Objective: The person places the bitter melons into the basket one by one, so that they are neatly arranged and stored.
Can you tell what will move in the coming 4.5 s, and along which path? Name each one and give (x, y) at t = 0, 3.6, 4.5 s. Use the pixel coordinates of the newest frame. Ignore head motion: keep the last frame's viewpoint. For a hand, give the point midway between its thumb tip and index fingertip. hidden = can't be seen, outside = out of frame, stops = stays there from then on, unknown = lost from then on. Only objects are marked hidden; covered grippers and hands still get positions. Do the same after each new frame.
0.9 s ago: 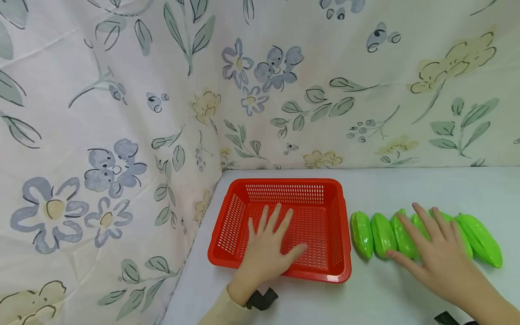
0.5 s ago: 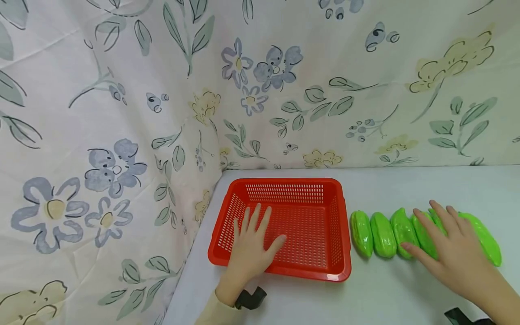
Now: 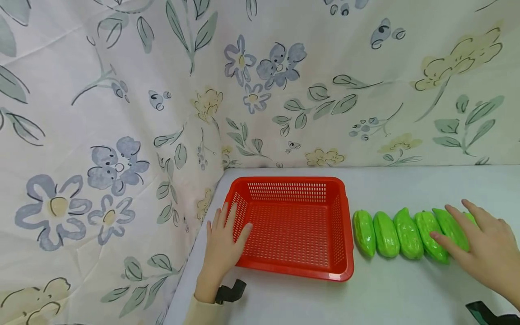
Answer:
green bitter melon: (471, 219) (452, 207) (324, 198)
left hand: (243, 216) (218, 220) (218, 220)
right hand: (440, 219) (467, 186) (327, 181)

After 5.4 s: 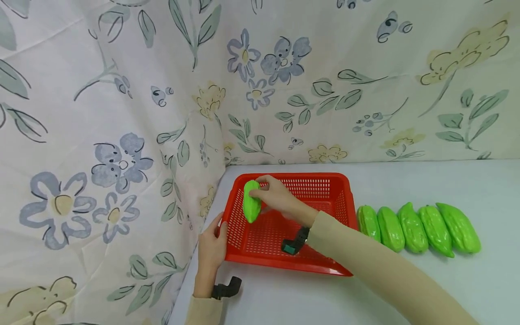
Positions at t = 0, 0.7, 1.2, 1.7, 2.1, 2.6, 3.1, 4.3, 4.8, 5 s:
green bitter melon: (252, 201) (247, 212) (251, 217) stops
right hand: (251, 187) (246, 201) (250, 208) (250, 209) (252, 203) (247, 196) (261, 195) (323, 190) (347, 189) (358, 189)

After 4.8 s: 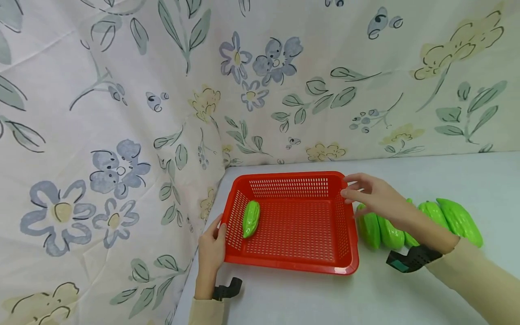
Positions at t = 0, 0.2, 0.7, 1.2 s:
right hand: (343, 188) (354, 187) (383, 187) (411, 188)

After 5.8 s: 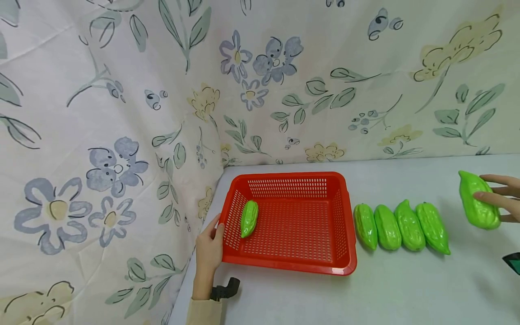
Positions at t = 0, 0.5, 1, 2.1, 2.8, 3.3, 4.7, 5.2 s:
green bitter melon: hidden hidden (466, 185) (364, 192) (310, 199) (287, 203) (263, 214) (263, 217)

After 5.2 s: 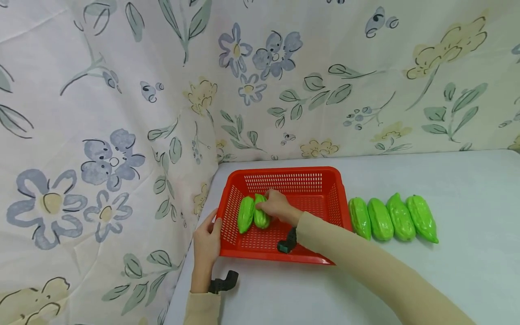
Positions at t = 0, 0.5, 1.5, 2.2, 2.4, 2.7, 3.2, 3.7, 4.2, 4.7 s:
right hand: (259, 203) (258, 207) (260, 199) (256, 191) (253, 188) (255, 191) (275, 186) (301, 176) (333, 174) (368, 173)

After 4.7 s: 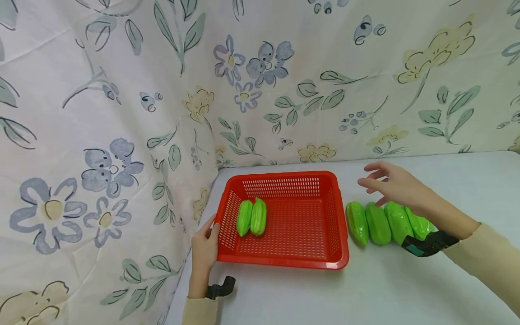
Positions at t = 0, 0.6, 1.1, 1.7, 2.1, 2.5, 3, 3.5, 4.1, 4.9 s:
green bitter melon: (421, 225) (421, 225) (421, 225) (421, 225) (418, 224) (415, 223) (417, 223) (422, 212) (423, 198) (417, 190)
right hand: (361, 176) (403, 178) (425, 178) (421, 198) (417, 207) (414, 209) (416, 208) (422, 195) (428, 180) (426, 171)

